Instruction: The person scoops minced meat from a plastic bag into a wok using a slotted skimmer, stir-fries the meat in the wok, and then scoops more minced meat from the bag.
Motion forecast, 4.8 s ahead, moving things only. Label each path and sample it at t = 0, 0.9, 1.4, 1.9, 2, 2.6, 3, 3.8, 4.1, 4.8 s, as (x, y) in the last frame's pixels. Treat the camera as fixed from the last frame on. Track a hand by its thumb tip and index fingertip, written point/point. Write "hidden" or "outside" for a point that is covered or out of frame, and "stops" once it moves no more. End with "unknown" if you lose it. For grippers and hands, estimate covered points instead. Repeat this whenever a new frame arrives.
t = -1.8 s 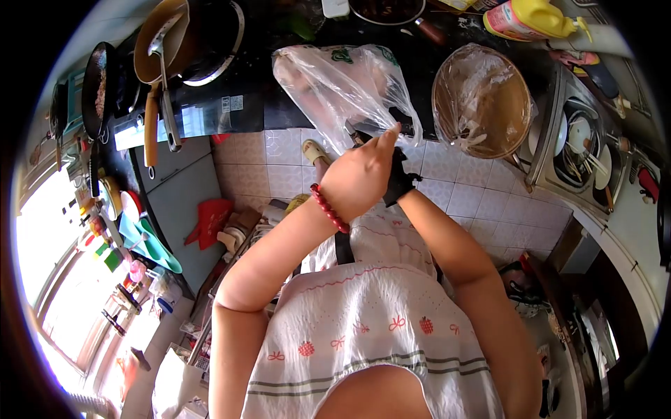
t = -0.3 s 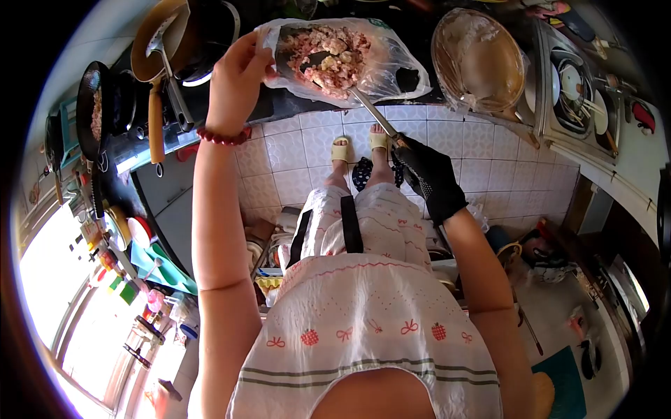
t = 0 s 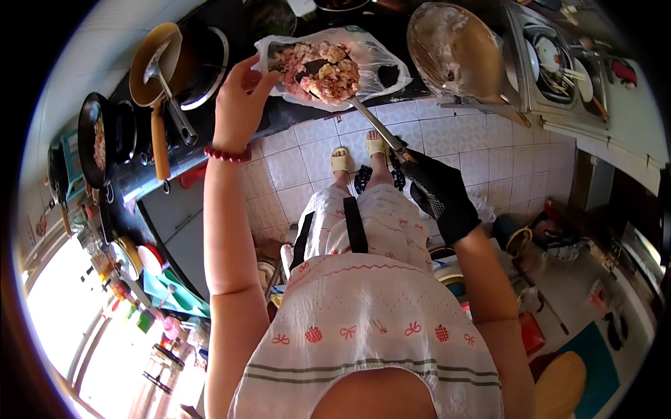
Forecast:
metal spatula: (360, 106) (578, 264) (529, 256) (525, 248) (529, 251) (570, 205) (457, 98) (392, 42) (393, 15) (382, 18)
clear plastic bag of minced meat: (327, 69) (327, 74) (327, 74) (327, 74) (327, 74) (327, 74) (327, 74) (332, 61) (362, 45) (345, 50)
left hand: (270, 73)/(256, 59) (589, 216)/(598, 200) (560, 217)/(564, 207) (552, 207)/(556, 199) (554, 208)/(558, 199) (575, 201)/(582, 187) (363, 165)/(351, 142) (273, 38)/(281, 36) outside (281, 41)/(278, 25)
right hand: (410, 164)/(401, 160) (564, 284)/(563, 280) (524, 252)/(523, 256) (520, 246)/(519, 249) (525, 248)/(523, 250) (548, 214)/(546, 217) (465, 185)/(469, 168) (469, 44)/(438, 36) (464, 19)/(432, 9) (442, 34)/(416, 13)

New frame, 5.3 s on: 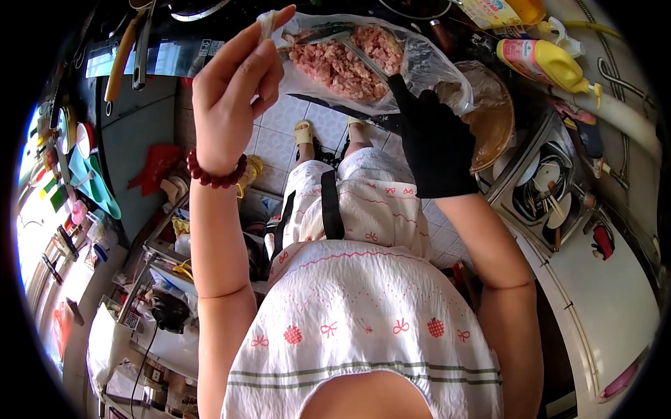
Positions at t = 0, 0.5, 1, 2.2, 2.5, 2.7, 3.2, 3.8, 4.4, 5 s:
metal spatula: (363, 58) (359, 64) (307, 75) (363, 87) (382, 71) (373, 102) (391, 100) (423, 108) (403, 76) (347, 76)
clear plastic bag of minced meat: (359, 63) (350, 64) (351, 67) (345, 75) (351, 74) (354, 75) (353, 82) (349, 81) (354, 80) (351, 71)
left hand: (257, 49)/(275, 16) (255, 57)/(272, 23) (249, 76)/(265, 45) (256, 76)/(273, 39) (272, 76)/(290, 41) (269, 73)/(290, 37) (265, 92)/(290, 57) (271, 94)/(292, 63) (279, 91)/(298, 60) (300, 98)/(315, 74)
right hand: (410, 115)/(400, 83) (426, 129)/(408, 98) (329, 114)/(330, 101) (414, 143)/(406, 113) (413, 126)/(413, 97) (417, 162)/(412, 132) (408, 168)/(409, 136) (471, 172)/(465, 155) (478, 91)/(462, 90) (382, 98)/(380, 94)

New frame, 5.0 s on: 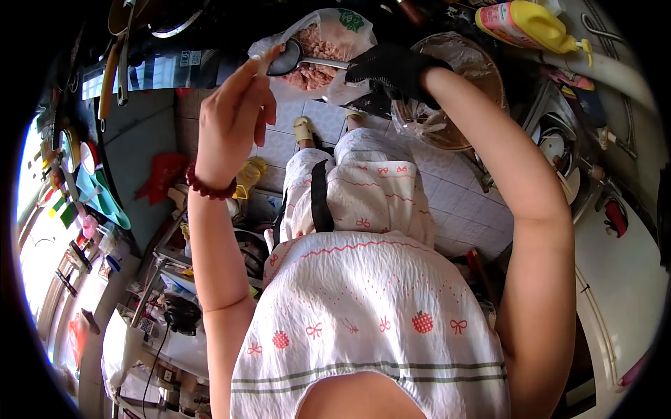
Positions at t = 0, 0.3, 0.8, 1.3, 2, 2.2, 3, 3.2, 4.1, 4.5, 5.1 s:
metal spatula: (317, 62) (314, 57) (303, 59) (329, 80) (431, 214) (478, 281) (441, 303) (439, 290) (473, 282) (494, 215) (347, 73)
clear plastic bag of minced meat: (318, 56) (319, 50) (308, 48) (300, 56) stops
left hand: (254, 84)/(267, 60) (265, 64)/(280, 33) (231, 59)/(243, 32) (221, 70)/(223, 49) (282, 121)/(218, 83) (460, 243)/(488, 232) (468, 290)/(480, 286) (463, 275)/(473, 270) (478, 283)/(489, 277) (392, 240)/(401, 232) (306, 110)/(275, 112)
right hand: (353, 77)/(354, 75) (352, 67)/(353, 60) (360, 94)/(357, 80) (380, 139)/(386, 120) (410, 287)/(426, 273) (437, 323)/(446, 315) (433, 302)/(434, 301) (435, 288)/(434, 289) (456, 284)/(454, 284) (448, 260)/(458, 257) (389, 110)/(396, 102)

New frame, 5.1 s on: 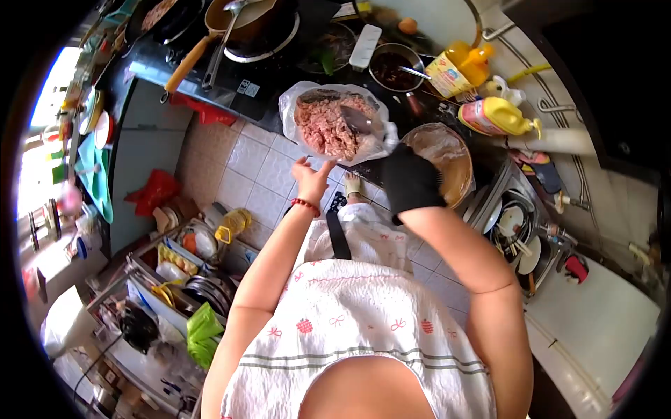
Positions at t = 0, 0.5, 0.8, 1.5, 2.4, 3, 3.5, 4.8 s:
metal spatula: (374, 136) (367, 140) (347, 150) (350, 155) (364, 139) (349, 152) (339, 160) (100, 38)
clear plastic bag of minced meat: (335, 124) (335, 124) (330, 126) (335, 125) (338, 112) (331, 124) (329, 126) (306, 118)
left hand: (330, 160)/(302, 158) (327, 158)/(322, 159) (313, 161)/(310, 162) (316, 153)/(291, 139) (315, 90)/(317, 84) (299, 121)/(296, 102) (288, 115)/(289, 93) (159, 231)/(153, 203)
right hand: (396, 164)/(400, 160) (393, 152)/(396, 153) (378, 171)/(378, 171) (373, 186)/(372, 181) (388, 173)/(388, 175) (364, 195)/(366, 192) (352, 203)/(354, 208) (110, 27)/(124, 28)

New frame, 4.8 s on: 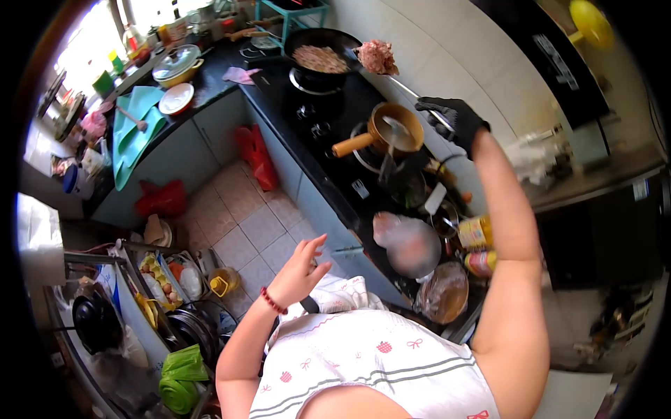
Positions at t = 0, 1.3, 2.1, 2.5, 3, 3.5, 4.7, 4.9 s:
metal spatula: (402, 86) (333, 63) (339, 52) (350, 64) (361, 45) (334, 60) (335, 55) (342, 54)
left hand: (328, 266)/(325, 239) (260, 243)/(260, 230) (234, 192)/(242, 184) (284, 22)/(300, 12) outside outside (216, 143)/(224, 131) (212, 146)/(219, 134)
right hand: (428, 105)/(423, 113) (353, 69)/(356, 68) (354, 64)/(359, 67) (349, 65)/(353, 66) (373, 61)/(376, 59) (347, 61)/(351, 62) (352, 63)/(356, 67) (355, 60)/(358, 64)

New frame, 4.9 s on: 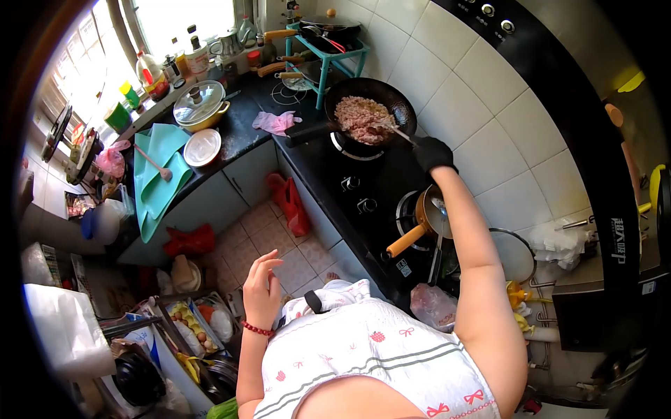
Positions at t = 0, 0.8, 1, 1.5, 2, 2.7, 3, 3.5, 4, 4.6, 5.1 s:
metal spatula: (396, 131) (401, 131) (384, 136) (392, 139) (395, 138) (404, 136) (394, 140) (395, 134) (393, 142) (424, 109) (379, 112)
left hand: (273, 275)/(280, 264) (282, 276)/(289, 268) (286, 276)/(294, 268) (282, 278)/(291, 270) (283, 279)/(291, 271) (281, 283)/(289, 276) (283, 282)/(290, 276) (284, 278)/(292, 271) (293, 266)/(301, 259) (297, 263)/(301, 256) (292, 266)/(295, 261)
right hand: (412, 143)/(413, 144) (414, 148)/(412, 144) (402, 148)/(403, 147) (411, 153)/(409, 151) (410, 151)/(411, 150) (418, 155)/(419, 154) (409, 153)/(410, 152) (406, 154)/(408, 150) (411, 149)/(411, 149) (440, 109)/(446, 114) (393, 119)/(399, 120)

